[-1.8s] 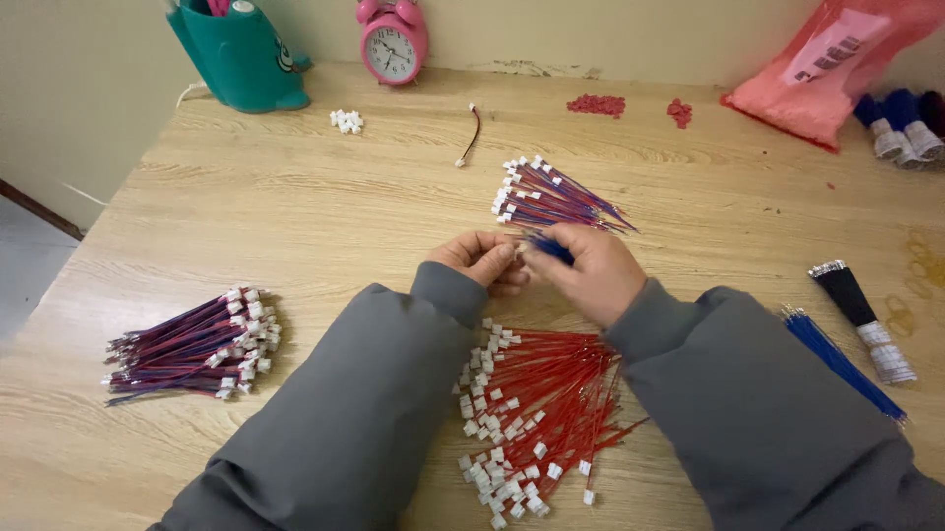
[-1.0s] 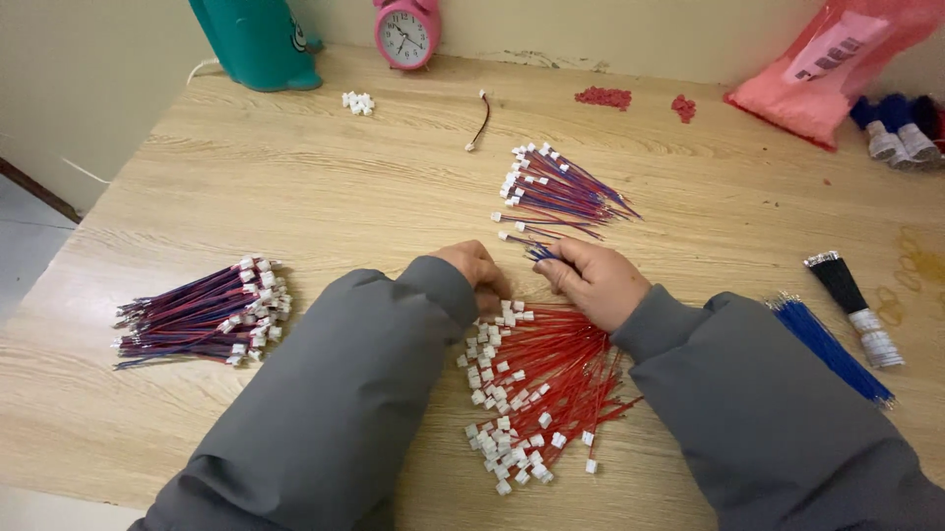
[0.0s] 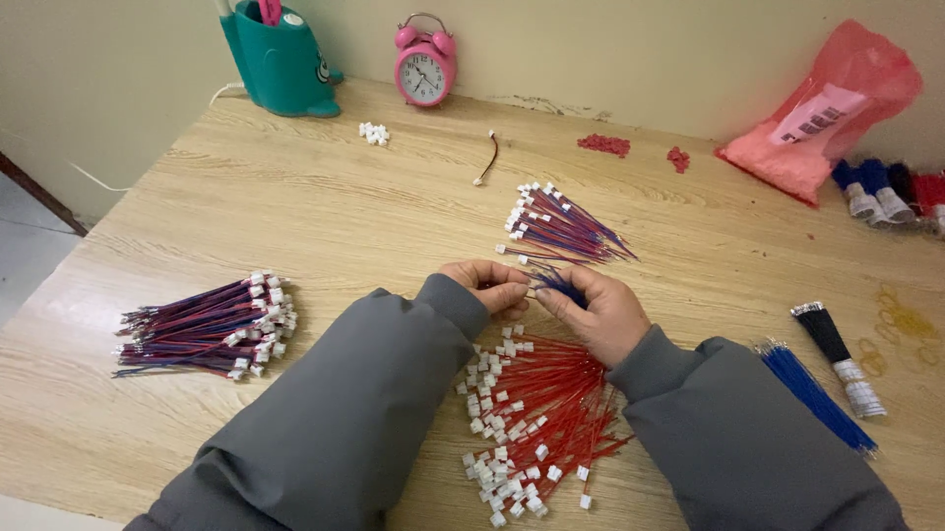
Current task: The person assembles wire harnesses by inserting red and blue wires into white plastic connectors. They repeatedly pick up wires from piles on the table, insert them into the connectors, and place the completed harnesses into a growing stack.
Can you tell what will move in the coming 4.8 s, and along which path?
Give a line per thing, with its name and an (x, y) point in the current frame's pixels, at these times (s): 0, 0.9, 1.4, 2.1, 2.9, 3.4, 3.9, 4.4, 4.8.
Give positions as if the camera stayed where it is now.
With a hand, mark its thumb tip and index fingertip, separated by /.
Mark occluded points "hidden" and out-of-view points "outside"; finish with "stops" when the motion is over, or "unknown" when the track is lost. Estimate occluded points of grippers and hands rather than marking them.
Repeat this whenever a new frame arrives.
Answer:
left hand: (528, 291)/(525, 283) (520, 288)/(524, 274) (521, 287)/(524, 272) (526, 289)/(527, 274) (523, 340)/(522, 327) (522, 295)/(531, 282) (525, 292)/(526, 285) (517, 285)/(528, 276) (520, 287)/(529, 278)
right hand: (540, 289)/(540, 287) (545, 295)/(547, 292) (545, 295)/(548, 295) (544, 295)/(551, 295) (548, 297)/(549, 308) (549, 297)/(549, 303) (544, 294)/(544, 298) (550, 290)/(552, 289) (550, 293)/(552, 288)

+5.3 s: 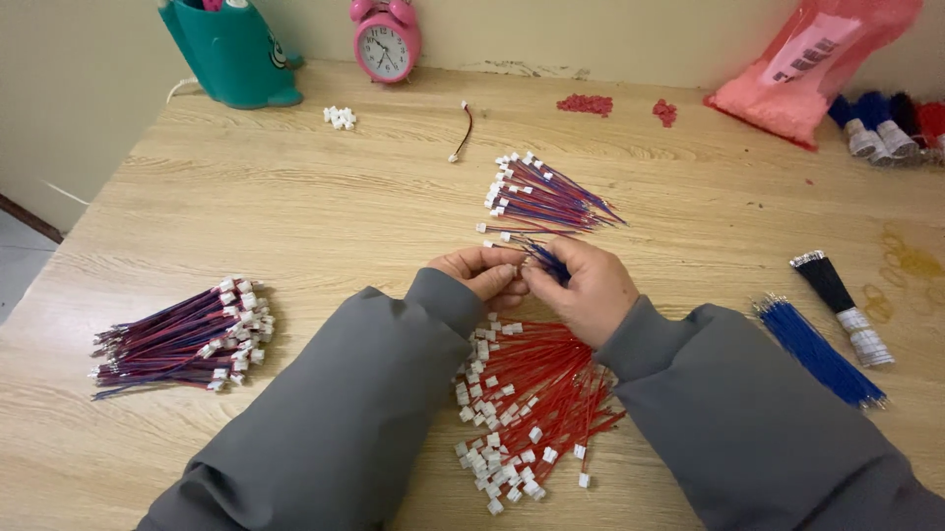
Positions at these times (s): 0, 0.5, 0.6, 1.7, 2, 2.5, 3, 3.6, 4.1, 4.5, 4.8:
small bunch of blue wires: (551, 264) (585, 222) (551, 245) (562, 239) (556, 261) (545, 263) (533, 270) (554, 259) stops
left hand: (512, 268)/(521, 257) (492, 263)/(498, 237) (490, 276)/(497, 242) (493, 273)/(494, 257) (502, 312)/(504, 297) (508, 276)/(513, 262) (515, 277)/(509, 275) (505, 265)/(514, 254) (507, 268)/(515, 256) stops
right hand: (529, 276)/(539, 275) (565, 219)/(555, 223) (543, 248)/(536, 251) (550, 254)/(546, 254) (544, 273)/(547, 279) (535, 272)/(534, 277) (527, 278)/(527, 283) (538, 271)/(543, 273) stops

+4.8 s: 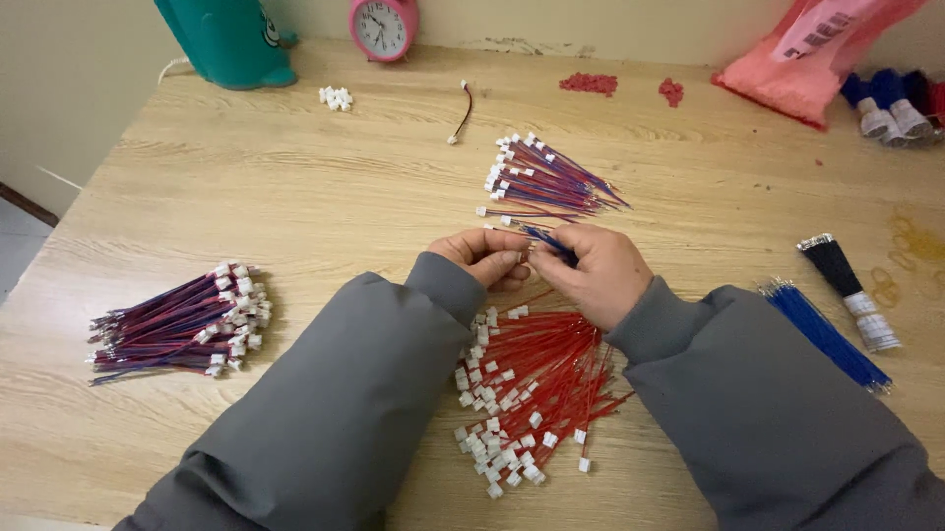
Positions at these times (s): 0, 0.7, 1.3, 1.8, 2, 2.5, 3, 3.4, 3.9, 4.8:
small bunch of blue wires: (554, 245) (552, 245) (540, 290) (561, 256) (555, 238) (557, 250) (566, 239) (565, 242) (562, 244) (556, 244)
wire harness with white connector: hidden hidden (530, 312) (536, 264) (544, 273) (531, 258) stops
left hand: (514, 255)/(520, 243) (517, 253)/(523, 241) (502, 243)/(500, 216) (538, 274)/(540, 253) (523, 261)/(523, 249) (519, 251)/(518, 243) (514, 249)/(521, 241) (511, 250)/(519, 239) (514, 252)/(520, 241) (519, 255)/(524, 243)
right hand: (538, 259)/(543, 261) (537, 250)/(538, 259) (541, 313)/(549, 303) (541, 274)/(550, 267) (543, 252)/(543, 256) (539, 258)/(542, 261) (540, 248)/(542, 248) (543, 255)/(548, 258) (546, 249)/(551, 258) (542, 246)/(546, 258)

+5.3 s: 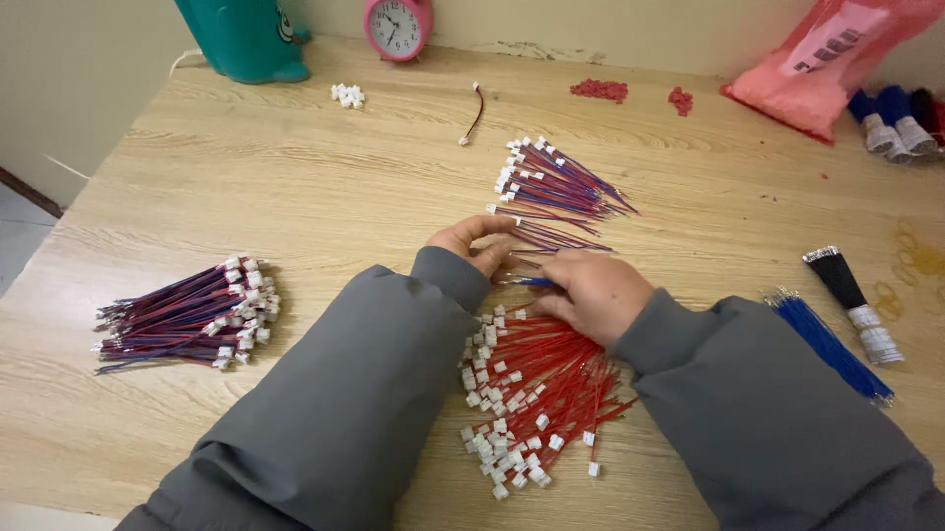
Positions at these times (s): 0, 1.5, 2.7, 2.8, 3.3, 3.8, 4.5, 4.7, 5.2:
small bunch of blue wires: (537, 282) (550, 243) (576, 243) (577, 243) (575, 243) (567, 249) (553, 288) (560, 275) (557, 255)
wire harness with white connector: hidden (545, 270) (533, 255) (533, 255) (534, 255) (533, 259) (556, 250) hidden hidden
left hand: (511, 248)/(512, 227) (524, 249)/(525, 246) (516, 252)/(526, 239) (518, 253)/(526, 241) (519, 254)/(527, 242) (524, 256)/(530, 245) (517, 257)/(526, 241) (531, 275)/(538, 255) (523, 263)/(525, 252)
right hand: (538, 301)/(551, 287) (553, 251)/(551, 256) (550, 256)/(553, 254) (550, 254)/(553, 251) (552, 253)/(553, 251) (544, 252)/(547, 255) (546, 306)/(552, 297) (552, 290)/(558, 279) (552, 263)/(550, 268)

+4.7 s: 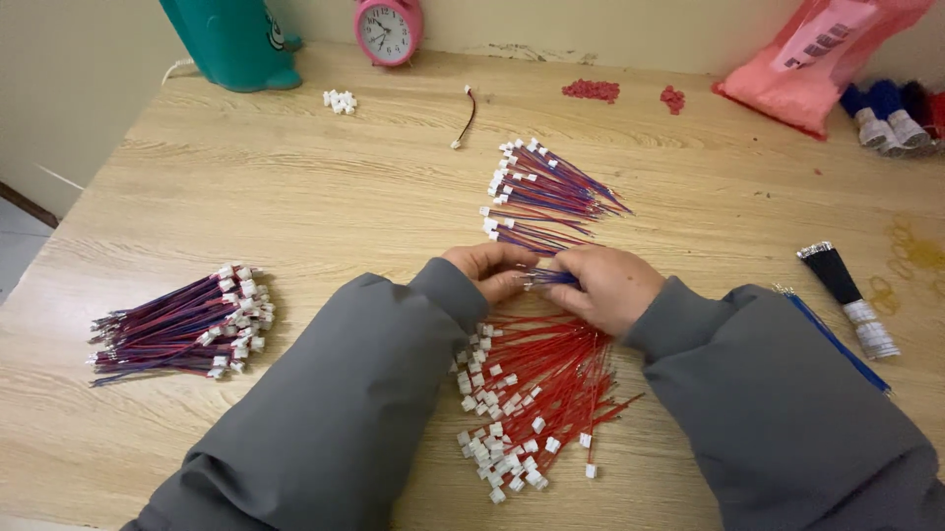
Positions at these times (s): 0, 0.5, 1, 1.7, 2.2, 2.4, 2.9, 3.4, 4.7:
small bunch of blue wires: (555, 277) (552, 257) (561, 255) (567, 250) (563, 252) (564, 253) (558, 257) (559, 255) (615, 210)
wire harness with white connector: (530, 283) (532, 265) (532, 263) (531, 261) (529, 266) (530, 266) (526, 267) (527, 265) hidden
left hand: (527, 278)/(534, 258) (518, 266)/(520, 255) (520, 263)/(519, 254) (513, 256)/(513, 241) (515, 257)/(520, 238) (515, 258)/(519, 238) (516, 260)/(519, 240) (519, 261)/(520, 242) outside/(558, 384)
right hand: (548, 293)/(554, 281) (546, 266)/(546, 271) (545, 264)/(543, 268) (546, 263)/(552, 258) (548, 268)/(552, 263) (545, 267)/(549, 263) (544, 269)/(547, 266) (542, 272)/(544, 267) (623, 222)/(618, 231)

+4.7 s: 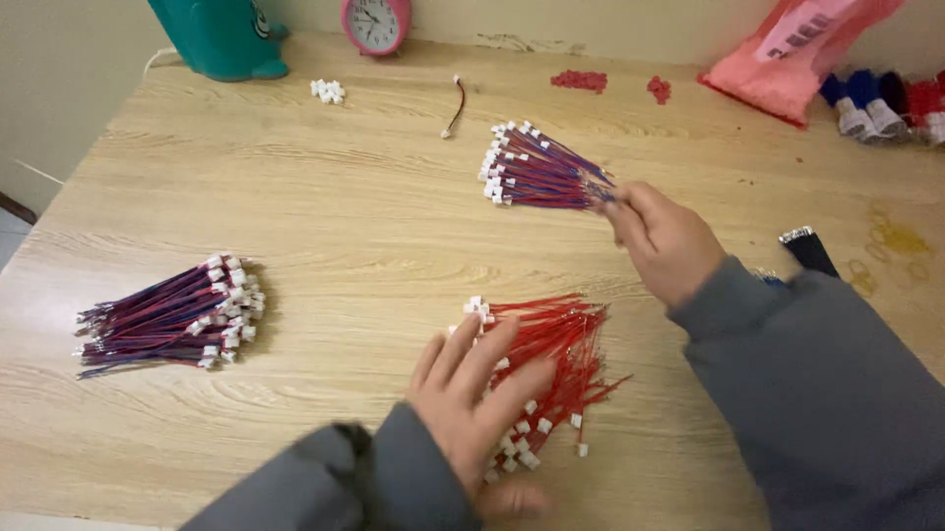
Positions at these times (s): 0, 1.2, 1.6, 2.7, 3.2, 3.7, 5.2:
small bunch of blue wires: (604, 196) (542, 215) (543, 229) (554, 224) stops
pile of red wires with white connectors: (537, 361) (531, 331) stops
left hand: (551, 509)/(549, 366) (501, 264)/(498, 251) (499, 265)/(503, 249) (505, 237)/(506, 229) (497, 226)/(506, 215) (499, 227)/(511, 220) (500, 232)/(508, 225)
right hand: (612, 208)/(607, 217) (537, 222)/(535, 220) (532, 236)/(527, 232) (532, 236)/(530, 231) (537, 230)/(538, 226) (536, 232)/(540, 232) (533, 231)/(540, 234)

